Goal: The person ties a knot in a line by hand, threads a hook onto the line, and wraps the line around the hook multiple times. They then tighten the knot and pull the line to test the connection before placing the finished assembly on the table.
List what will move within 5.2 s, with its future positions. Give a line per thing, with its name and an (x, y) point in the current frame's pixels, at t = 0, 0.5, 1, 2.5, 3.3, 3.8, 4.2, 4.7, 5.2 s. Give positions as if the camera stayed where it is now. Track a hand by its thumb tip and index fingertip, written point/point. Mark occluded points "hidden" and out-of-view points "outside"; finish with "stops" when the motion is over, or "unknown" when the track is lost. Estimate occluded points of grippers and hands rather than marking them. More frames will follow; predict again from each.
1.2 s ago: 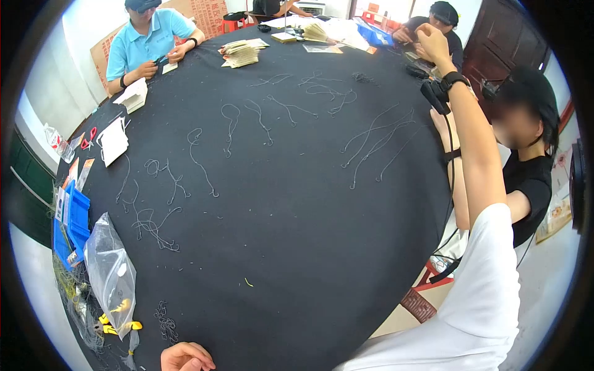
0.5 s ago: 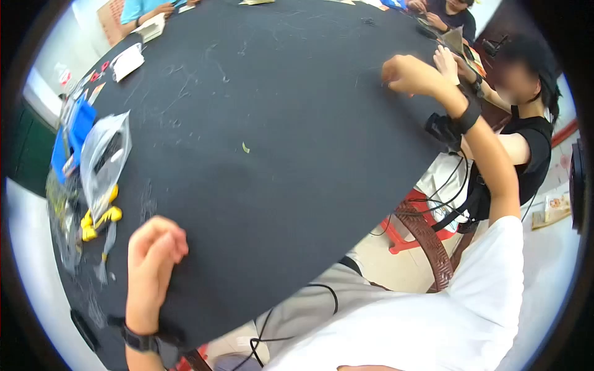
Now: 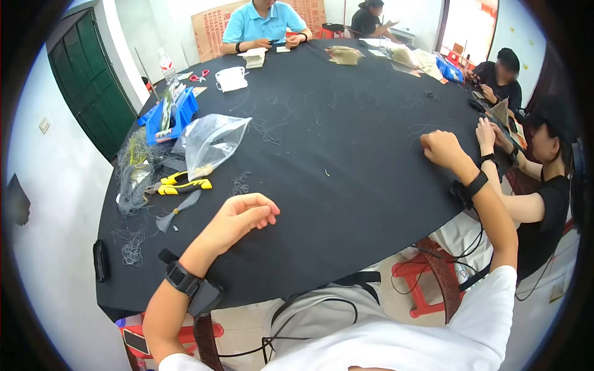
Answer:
thin gray fishing line: hidden (345, 192) (262, 189) (254, 221) (257, 221) (258, 222) (258, 221) (256, 221) (215, 212)
left hand: (269, 208)/(276, 211) (260, 146)/(296, 160) (232, 185)/(219, 196) (228, 197)/(231, 190) (277, 191)/(281, 187) (278, 195)/(280, 187) (278, 195)/(282, 182) (273, 186)/(278, 185) (269, 183)/(273, 178)
right hand: (430, 148)/(429, 146) (284, 105)/(275, 105) (297, 175)/(295, 184) (297, 189)/(294, 190) (300, 187)/(293, 183) (302, 188)/(291, 182) (297, 189)/(292, 184) (297, 191)/(291, 186) (296, 186)/(294, 186)

